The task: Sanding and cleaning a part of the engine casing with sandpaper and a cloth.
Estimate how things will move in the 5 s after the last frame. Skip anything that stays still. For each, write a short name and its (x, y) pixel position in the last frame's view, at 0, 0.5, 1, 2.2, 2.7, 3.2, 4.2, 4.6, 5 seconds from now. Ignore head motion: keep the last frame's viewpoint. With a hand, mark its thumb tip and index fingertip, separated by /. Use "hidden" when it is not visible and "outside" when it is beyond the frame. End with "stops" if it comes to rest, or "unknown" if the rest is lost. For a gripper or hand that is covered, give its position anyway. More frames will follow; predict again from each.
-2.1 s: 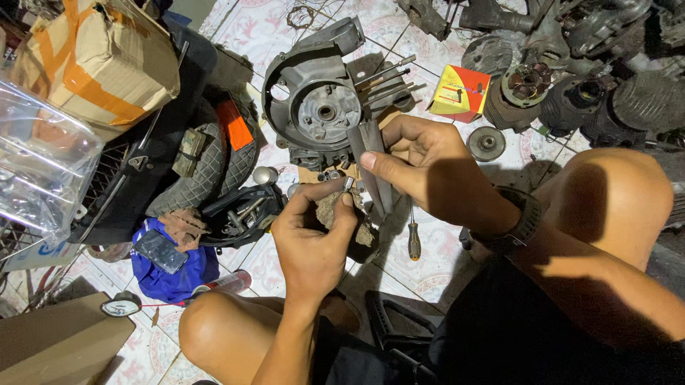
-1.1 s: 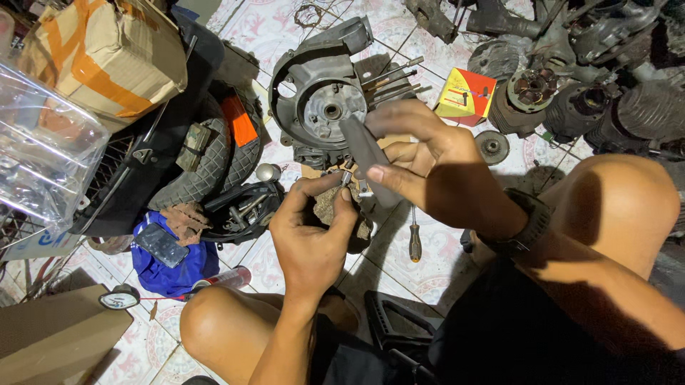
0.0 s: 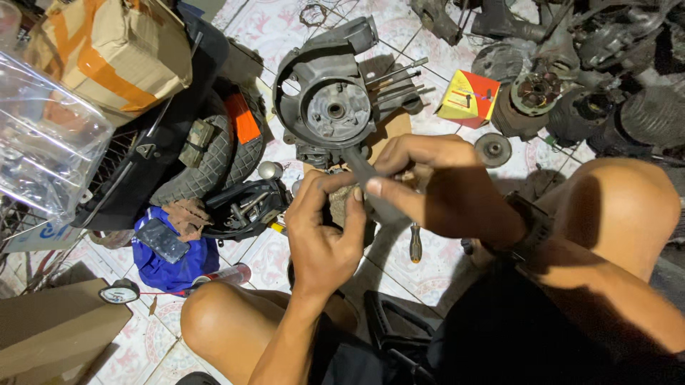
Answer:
folded dark gray sandpaper: (370, 182) (374, 171) (376, 168) (379, 161) (379, 162) (376, 168) (366, 179) stops

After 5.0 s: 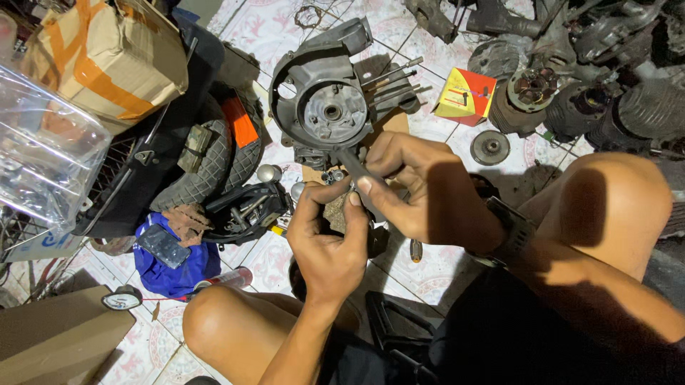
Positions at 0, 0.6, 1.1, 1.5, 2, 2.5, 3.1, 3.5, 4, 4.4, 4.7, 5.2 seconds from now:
folded dark gray sandpaper: (362, 180) (366, 177) (364, 181) (364, 178) (365, 182) (368, 183) (372, 159) (369, 160) (367, 163) (368, 167) (368, 178) (367, 172)
right hand: (366, 181)/(382, 178) (366, 184)/(382, 183) (366, 186)/(382, 183) (365, 187)/(381, 182) (367, 187)/(381, 183) (366, 186)/(374, 182) (376, 175)/(374, 146) (370, 175)/(378, 162) (371, 176)/(385, 166) (372, 182)/(386, 171) stops

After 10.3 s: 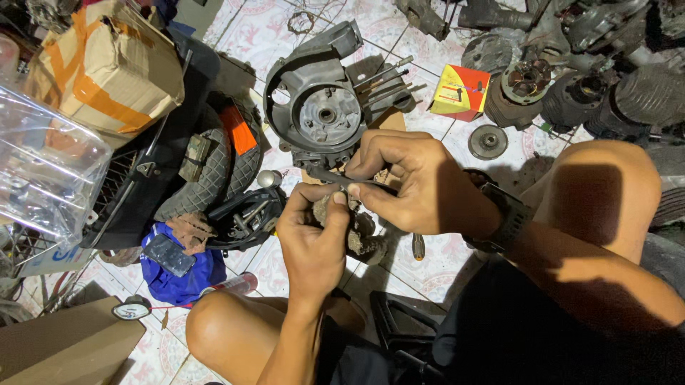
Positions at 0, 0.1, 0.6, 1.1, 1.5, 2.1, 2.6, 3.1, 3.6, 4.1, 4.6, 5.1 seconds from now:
folded dark gray sandpaper: (349, 183) (348, 177) (347, 178) (347, 178) (349, 170) (347, 178) (347, 178) (348, 176) (350, 167) stops
right hand: (350, 186)/(366, 186) (350, 185)/(364, 183) (347, 182)/(363, 181) (351, 184)/(363, 175) (350, 179)/(363, 174) (349, 182)/(363, 180) (349, 182)/(361, 181) (350, 181)/(362, 179) (351, 174)/(364, 172) (356, 172)/(367, 165) (349, 175)/(357, 170) (353, 176)/(361, 167)

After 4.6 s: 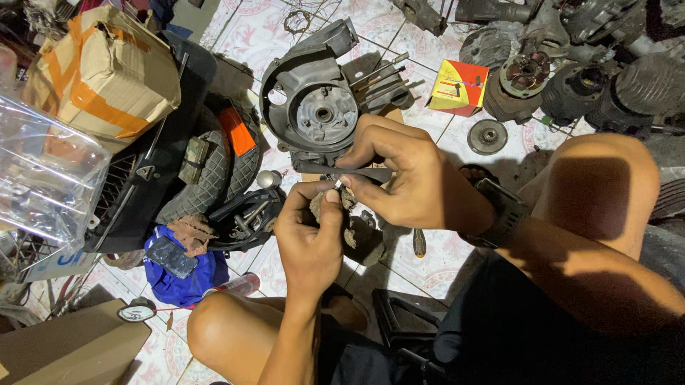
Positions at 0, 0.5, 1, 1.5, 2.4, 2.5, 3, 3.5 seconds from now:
right hand: (341, 177)/(349, 172) (345, 178)/(354, 169) (342, 177)/(354, 174) (344, 180)/(359, 178) (344, 185)/(359, 183) (347, 182)/(360, 175) (342, 186)/(358, 183) (341, 184)/(357, 184)

